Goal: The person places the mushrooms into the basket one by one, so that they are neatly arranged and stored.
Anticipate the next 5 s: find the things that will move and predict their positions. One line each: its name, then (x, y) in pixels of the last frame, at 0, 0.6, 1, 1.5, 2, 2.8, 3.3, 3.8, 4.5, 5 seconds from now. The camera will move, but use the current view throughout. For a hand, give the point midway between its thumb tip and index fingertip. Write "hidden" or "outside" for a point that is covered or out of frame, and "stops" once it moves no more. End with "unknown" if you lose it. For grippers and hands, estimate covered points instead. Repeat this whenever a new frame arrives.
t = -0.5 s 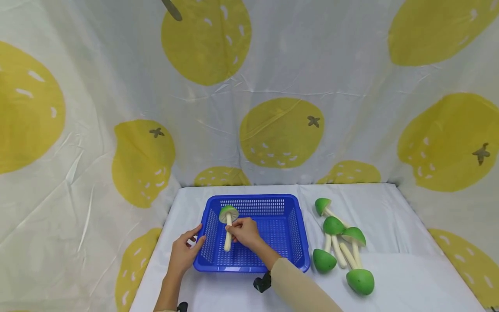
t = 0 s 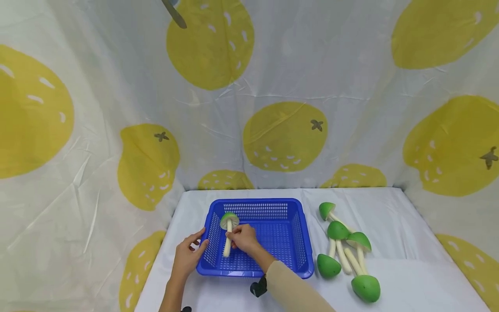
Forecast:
right hand: (233, 236) (232, 237) (233, 238) (236, 235) (242, 230) (264, 220) (284, 212) (305, 213) (339, 229) (356, 234)

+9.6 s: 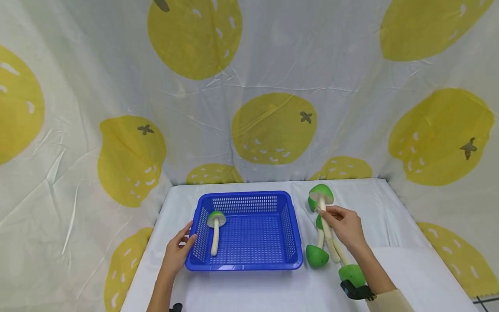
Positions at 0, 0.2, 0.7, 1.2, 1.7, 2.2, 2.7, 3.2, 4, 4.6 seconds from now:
green-capped toy mushroom: (324, 209) (317, 207) (303, 205) (286, 206) (273, 209) (260, 212) (249, 214) (242, 217) (239, 224) (240, 228)
right hand: (328, 211) (322, 208) (307, 206) (290, 210) (277, 214) (264, 216) (253, 220) (246, 221) (242, 229) (244, 236)

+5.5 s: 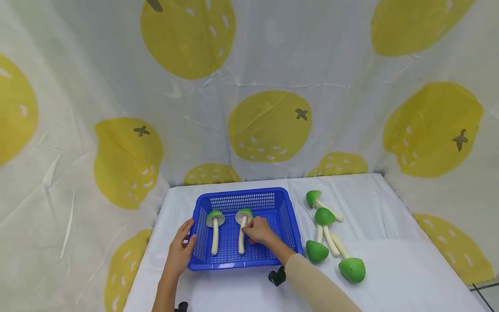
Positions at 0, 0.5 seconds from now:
right hand: (249, 232) (258, 222)

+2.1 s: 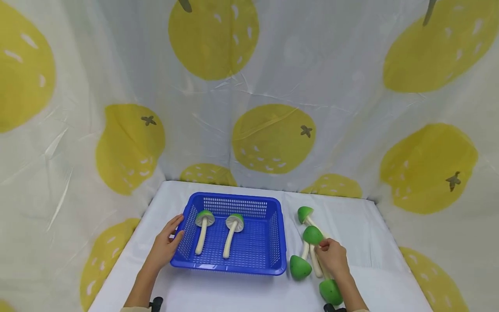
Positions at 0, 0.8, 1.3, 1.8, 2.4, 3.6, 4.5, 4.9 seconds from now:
green-capped toy mushroom: (313, 248) (312, 248) (311, 241) (315, 236) (307, 228) (266, 223) (255, 229) (254, 232)
right hand: (323, 249) (316, 257) (318, 250) (320, 241) (312, 232) (269, 229) (259, 237) (260, 241)

